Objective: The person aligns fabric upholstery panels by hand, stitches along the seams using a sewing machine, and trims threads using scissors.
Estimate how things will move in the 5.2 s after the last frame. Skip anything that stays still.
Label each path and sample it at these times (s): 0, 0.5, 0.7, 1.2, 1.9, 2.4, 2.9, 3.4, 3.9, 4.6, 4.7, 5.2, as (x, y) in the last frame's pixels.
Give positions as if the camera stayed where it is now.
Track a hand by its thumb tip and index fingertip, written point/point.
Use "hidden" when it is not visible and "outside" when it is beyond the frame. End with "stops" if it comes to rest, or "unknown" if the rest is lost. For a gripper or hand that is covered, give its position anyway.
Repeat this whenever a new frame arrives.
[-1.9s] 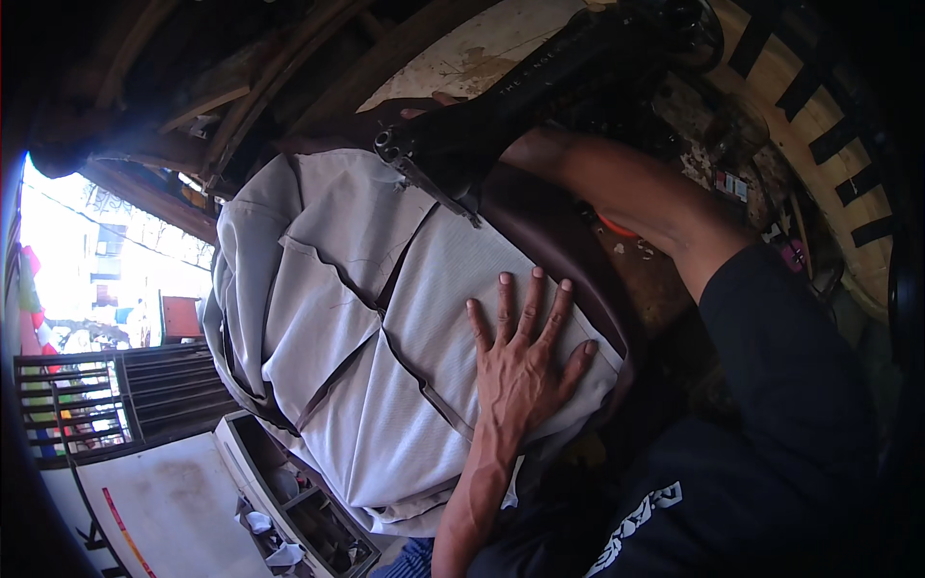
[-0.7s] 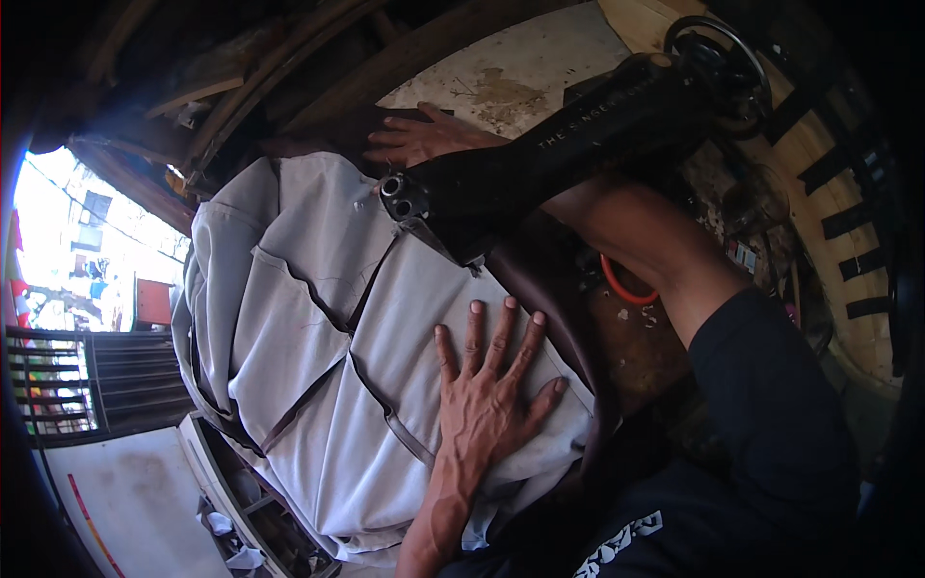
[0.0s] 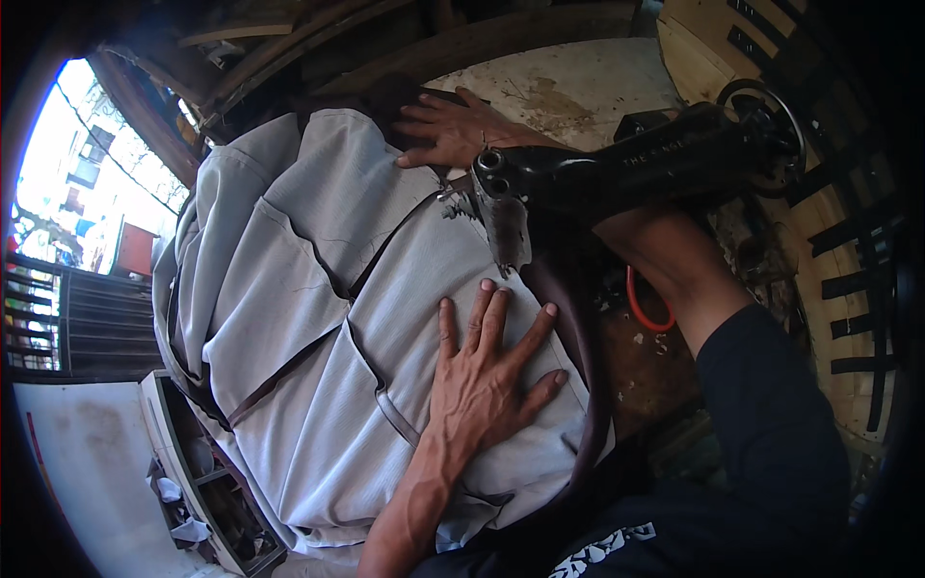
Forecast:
grey and brown upholstery cover: (356, 315) (359, 313) (357, 312) (356, 310) (359, 307) (355, 307) (356, 302) (346, 298) (355, 298) (360, 317) stops
left hand: (560, 378)/(549, 310) (558, 378)/(555, 312) (556, 375)/(552, 312) (546, 365)/(547, 301) (564, 398)/(564, 332) (553, 383)/(553, 317) (549, 366)/(546, 298) (538, 349)/(535, 291) (538, 335)/(541, 281) (528, 323)/(536, 287) (523, 328)/(530, 296) (524, 342)/(532, 306)

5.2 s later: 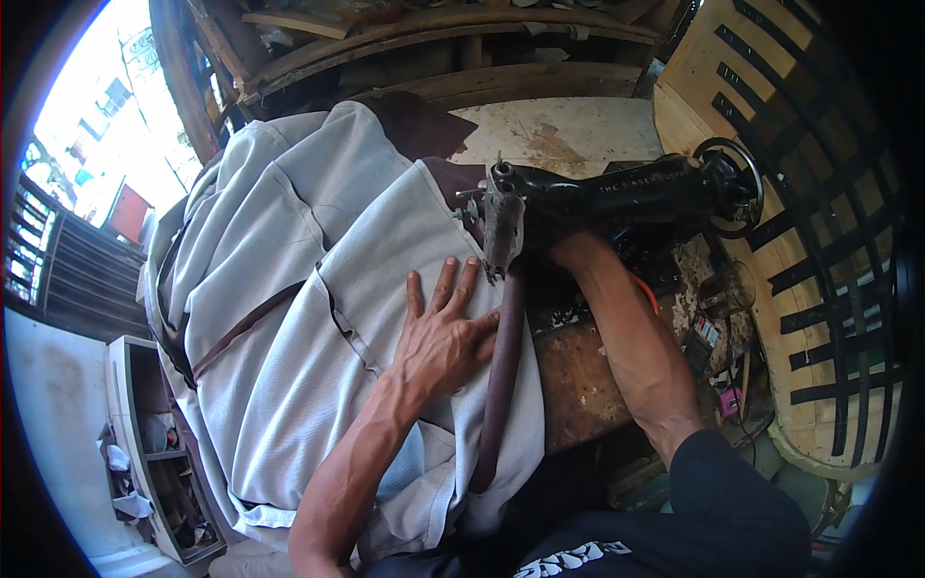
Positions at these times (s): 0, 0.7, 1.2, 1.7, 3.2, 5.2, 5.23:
grey and brown upholstery cover: (340, 303) (326, 322) (331, 317) (328, 343) (305, 345) (257, 426) (253, 440)
orange-handled scissors: (647, 295) (647, 295) (647, 295) (647, 295) (485, 415) (587, 368) (583, 361)
left hand: (490, 343)/(501, 314) (495, 329)/(502, 299) (495, 330)/(501, 299) (478, 445)/(488, 405) (429, 276)/(443, 296) (407, 415)/(394, 401) (411, 433)/(396, 419)
right hand: (512, 196)/(496, 181) (574, 246)/(568, 241) (752, 161)/(751, 169) (667, 89)/(676, 93) (485, 435)/(498, 375) (572, 377)/(581, 329) (570, 365)/(579, 315)

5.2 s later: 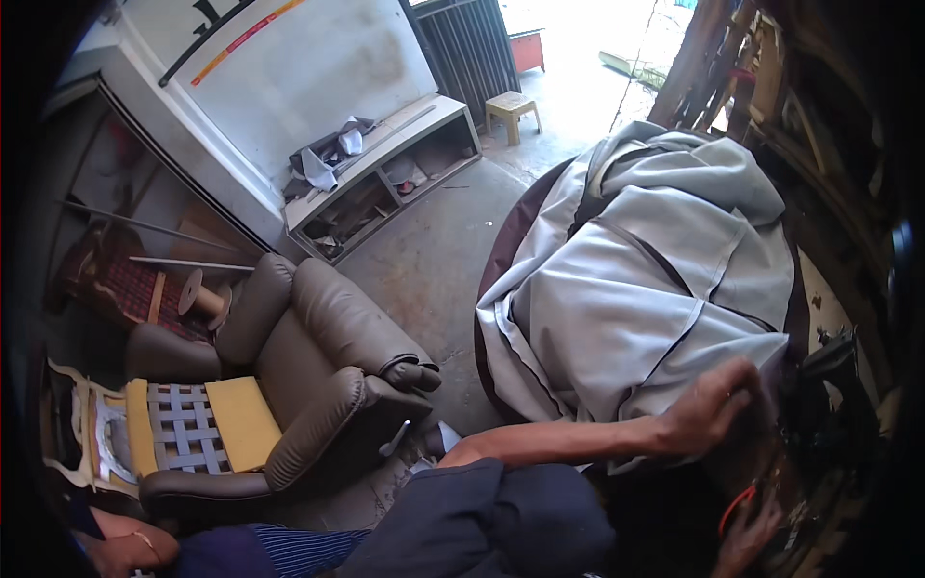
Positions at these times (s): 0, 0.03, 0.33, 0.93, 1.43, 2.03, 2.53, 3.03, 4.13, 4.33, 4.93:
grey and brown upholstery cover: (643, 289) (633, 290) (661, 290) (702, 313) (692, 306) (688, 306) (671, 301) (675, 300) (682, 302) stops
orange-handled scissors: (743, 500) (747, 494) (773, 485) (773, 485) (773, 485) (773, 485) (773, 485) (773, 485) (770, 486) (762, 496) (680, 428)
left hand: (740, 395)/(746, 382) (739, 404)/(746, 389) (715, 462)/(738, 437) (666, 367)/(671, 325) (609, 316)/(607, 304) (605, 295)/(598, 290) (602, 307)/(596, 304) (619, 344)/(619, 337) (639, 371)/(642, 360) (636, 374)/(639, 367) (643, 376)/(641, 370)
right hand: (740, 493)/(764, 477) (748, 485)/(772, 468) (740, 447)/(746, 429) (655, 505)/(675, 484) (676, 468)/(702, 442) (693, 478)/(707, 464) (611, 380)/(613, 366) (623, 424)/(623, 410) (761, 501)/(787, 488) (750, 516)/(780, 494) (657, 458)/(688, 415)

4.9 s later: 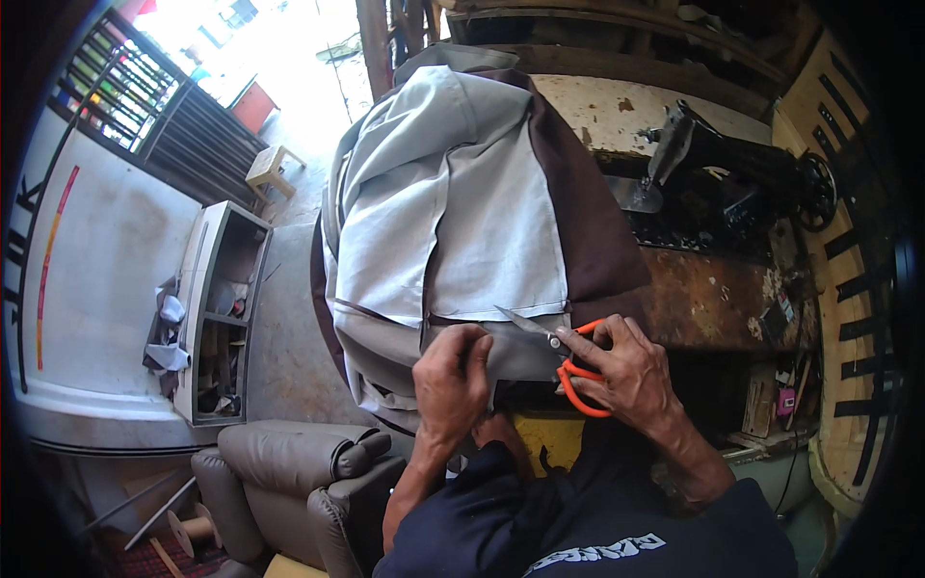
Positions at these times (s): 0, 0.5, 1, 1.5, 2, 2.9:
orange-handled scissors: (564, 351) (553, 370) (524, 390) (479, 351) (703, 287) (711, 281)
left hand: (486, 339)/(480, 335) (448, 303)/(430, 294) (393, 323)/(396, 323) (393, 332)/(395, 336) (504, 362)/(501, 355) (502, 326)/(505, 317)
right hand: (572, 384)/(563, 332) (552, 400)/(557, 344) (521, 421)/(510, 369) (485, 354)/(461, 350) (697, 304)/(720, 271) (619, 287)/(633, 263)

